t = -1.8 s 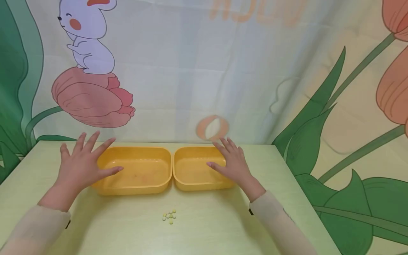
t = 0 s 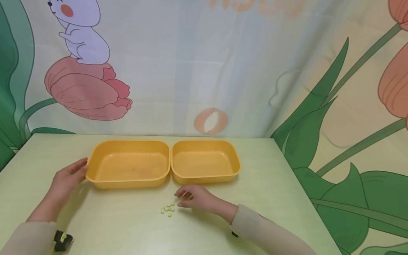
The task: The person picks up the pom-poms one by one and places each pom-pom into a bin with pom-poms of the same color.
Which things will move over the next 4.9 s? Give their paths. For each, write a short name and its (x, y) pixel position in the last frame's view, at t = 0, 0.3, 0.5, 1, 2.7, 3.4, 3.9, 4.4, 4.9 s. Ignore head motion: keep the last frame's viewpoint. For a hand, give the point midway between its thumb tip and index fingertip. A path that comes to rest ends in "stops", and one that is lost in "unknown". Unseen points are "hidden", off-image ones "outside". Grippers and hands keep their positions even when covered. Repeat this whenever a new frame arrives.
small yellow pom-pom: (172, 205) (172, 205) (172, 205) (172, 204) (185, 167) (190, 143) (193, 146) (192, 151) (193, 160)
right hand: (179, 195) (177, 197) (176, 198) (176, 199) (187, 166) (192, 143) (196, 145) (195, 149) (195, 158)

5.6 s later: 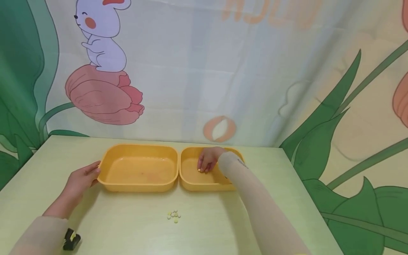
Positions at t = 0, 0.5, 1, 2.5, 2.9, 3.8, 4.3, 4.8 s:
right hand: (201, 167) (199, 167) (201, 163) (197, 168) (191, 190) (184, 209) stops

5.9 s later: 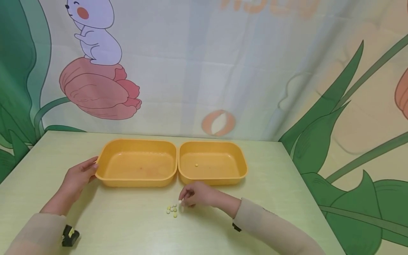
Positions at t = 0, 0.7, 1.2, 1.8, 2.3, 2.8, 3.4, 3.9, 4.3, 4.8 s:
small white pom-pom: (180, 202) (176, 171) (166, 159) (155, 148) (145, 144) (134, 143) (127, 149) (133, 161) (134, 166) (135, 169)
right hand: (183, 197) (179, 170) (170, 158) (160, 148) (151, 144) (141, 142) (135, 149) (140, 158) (142, 162) (140, 165)

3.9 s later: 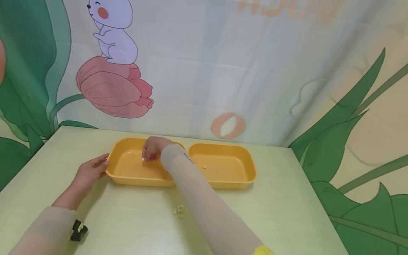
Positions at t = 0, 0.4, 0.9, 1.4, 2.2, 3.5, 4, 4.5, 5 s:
small white pom-pom: (143, 159) (143, 165) (144, 167) (141, 171) stops
right hand: (149, 158) (151, 161) (149, 164) (150, 164) (147, 153) (174, 176) (182, 189) (187, 202) (188, 209)

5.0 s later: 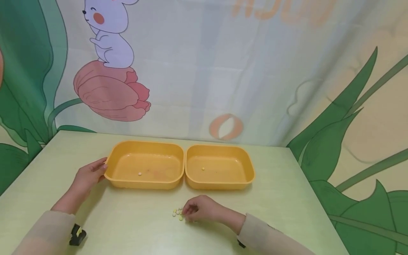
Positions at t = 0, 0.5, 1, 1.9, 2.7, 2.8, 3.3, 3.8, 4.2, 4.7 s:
small yellow pom-pom: (180, 218) (181, 218) (180, 219) (195, 207) (213, 178) (215, 174) (219, 162) (216, 145) (214, 142) (213, 154)
right hand: (186, 211) (185, 212) (184, 214) (199, 201) (215, 175) (216, 171) (219, 159) (217, 144) (215, 142) (214, 151)

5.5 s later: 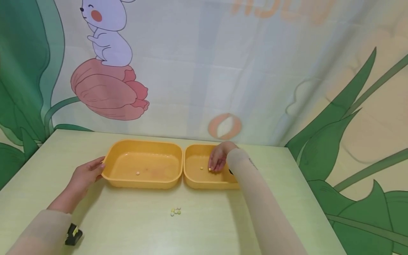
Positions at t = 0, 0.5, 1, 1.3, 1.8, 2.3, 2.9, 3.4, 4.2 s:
right hand: (210, 166) (210, 167) (210, 167) (210, 166) (215, 154) (219, 153) (209, 169) (194, 188) (185, 201)

